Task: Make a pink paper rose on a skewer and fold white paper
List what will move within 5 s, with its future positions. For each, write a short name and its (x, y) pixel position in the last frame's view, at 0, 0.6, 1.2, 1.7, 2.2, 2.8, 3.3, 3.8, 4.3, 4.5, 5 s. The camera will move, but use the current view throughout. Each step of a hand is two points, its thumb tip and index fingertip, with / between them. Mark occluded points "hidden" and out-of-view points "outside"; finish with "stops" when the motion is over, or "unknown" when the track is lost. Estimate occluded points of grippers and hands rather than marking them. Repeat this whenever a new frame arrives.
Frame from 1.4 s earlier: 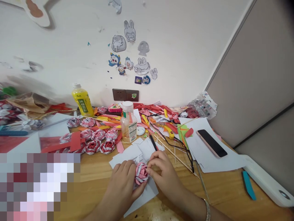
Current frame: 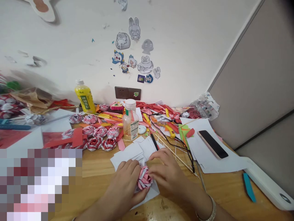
pink and white paper rose on a skewer: (145, 178) (145, 186) (146, 190) (145, 185) (145, 185) (145, 186) (144, 186) (144, 184) (144, 187) (145, 185) (143, 177)
left hand: (144, 183)/(143, 178) (145, 193)/(145, 185) (148, 198)/(146, 188) (146, 193)/(144, 185) (146, 191)/(144, 182) (146, 194)/(145, 183) (145, 191)/(144, 183) (145, 190)/(143, 183) (145, 191)/(143, 184) (145, 191)/(143, 184) (146, 183)/(143, 178)
right hand: (151, 171)/(149, 175) (149, 181)/(148, 184) (147, 182)/(148, 185) (148, 179)/(149, 181) (146, 179)/(149, 181) (146, 182)/(148, 185) (147, 181)/(148, 184) (151, 180)/(148, 182) (150, 184)/(147, 187) (149, 182)/(147, 182) (150, 176)/(148, 178)

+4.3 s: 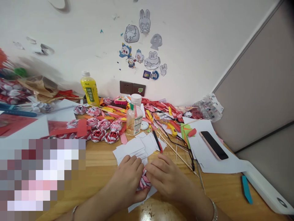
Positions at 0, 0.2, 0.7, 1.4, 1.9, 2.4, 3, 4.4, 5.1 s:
pink and white paper rose on a skewer: (144, 180) (145, 178) (144, 171) (144, 172) (142, 166) (141, 161) (143, 166) (147, 155) (146, 170)
left hand: (145, 184)/(143, 178) (145, 185)/(143, 178) (146, 177)/(143, 172) (145, 177)/(142, 172) (142, 171)/(139, 169) (144, 168)/(141, 159) (144, 173)/(146, 157) (137, 157)/(138, 161) (138, 152)/(138, 157)
right hand: (151, 178)/(148, 180) (151, 176)/(148, 176) (152, 170)/(149, 171) (149, 172)/(148, 174) (149, 170)/(146, 170) (155, 157)/(152, 147) (151, 156)/(152, 159) (158, 150)/(154, 147) (155, 158)/(148, 155)

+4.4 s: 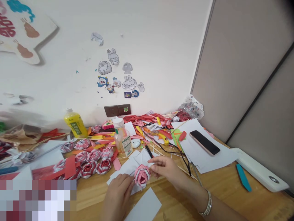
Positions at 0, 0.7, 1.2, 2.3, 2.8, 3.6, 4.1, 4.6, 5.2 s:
pink and white paper rose on a skewer: (142, 176) (142, 193) (145, 208) (144, 212) (143, 210) (143, 194) (141, 191) (143, 195) (142, 190)
left hand: (133, 181)/(136, 185) (131, 176)/(134, 181) (146, 188)/(144, 189) (142, 191)/(140, 198) (141, 190)/(141, 196) (144, 199)/(144, 191) (139, 197)/(141, 189) (140, 195)/(144, 181) (137, 191)/(140, 180)
right hand: (150, 167)/(148, 165) (148, 176)/(141, 175) (143, 191)/(139, 183) (145, 195)/(142, 195) (145, 192)/(141, 196) (149, 182)/(139, 174) (150, 178)/(143, 176) (144, 181)/(146, 177) (145, 178)/(148, 175)

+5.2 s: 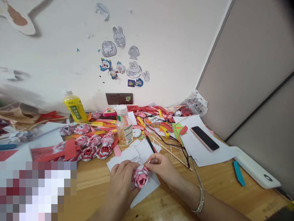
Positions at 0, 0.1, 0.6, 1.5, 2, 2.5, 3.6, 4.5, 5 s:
pink and white paper rose on a skewer: (141, 177) (141, 177) (144, 181) (144, 184) (143, 188) (143, 185) (146, 190) (142, 182) (137, 179)
left hand: (136, 177)/(140, 167) (136, 178)/(140, 169) (140, 185)/(144, 172) (142, 187)/(146, 175) (144, 191)/(148, 179) (142, 190)/(146, 176) (142, 197)/(147, 186) (142, 188)/(144, 178) (143, 183)/(142, 173)
right hand: (145, 166)/(148, 164) (145, 166)/(148, 164) (145, 168)/(148, 163) (147, 172)/(147, 171) (147, 176)/(145, 176) (146, 172)/(146, 174) (147, 175)/(147, 177) (148, 173)/(141, 177) (144, 175)/(138, 167)

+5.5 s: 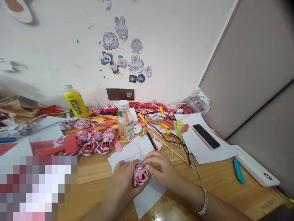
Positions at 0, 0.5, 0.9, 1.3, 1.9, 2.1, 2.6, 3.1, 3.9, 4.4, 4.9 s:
pink and white paper rose on a skewer: (140, 175) (140, 176) (140, 176) (140, 174) (145, 178) (144, 176) (143, 175) (142, 175) (143, 177) (142, 176) (141, 174)
left hand: (145, 177)/(143, 165) (145, 177)/(144, 168) (145, 178)/(145, 169) (144, 180)/(143, 167) (146, 189)/(144, 159) (147, 187)/(146, 160) (145, 182)/(149, 163) (144, 179)/(147, 162) (145, 182)/(148, 171) (143, 179)/(147, 168) (142, 177)/(144, 166)
right hand: (146, 167)/(141, 167) (144, 170)/(140, 168) (147, 169)/(143, 166) (146, 165)/(143, 164) (144, 164)/(144, 162) (145, 164)/(144, 160) (145, 162)/(145, 159) (146, 164)/(144, 159) (148, 166)/(146, 170) (149, 167)/(144, 169) (148, 168)/(143, 167)

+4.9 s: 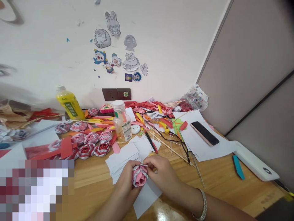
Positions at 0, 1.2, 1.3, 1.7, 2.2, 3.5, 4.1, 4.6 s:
pink and white paper rose on a skewer: (140, 176) (140, 174) (140, 174) (141, 183) (139, 178) (141, 183) (142, 185) (143, 187)
left hand: (140, 178)/(142, 167) (143, 182)/(139, 154) (144, 183)/(140, 154) (149, 198)/(142, 159) (145, 184)/(144, 162) (144, 189)/(144, 163) (143, 190)/(147, 174) (142, 191)/(147, 180)
right hand: (147, 168)/(141, 168) (145, 165)/(139, 163) (146, 165)/(139, 163) (147, 169)/(136, 174) (147, 164)/(141, 161) (145, 168)/(145, 167) (147, 172)/(144, 171) (147, 173)/(146, 173)

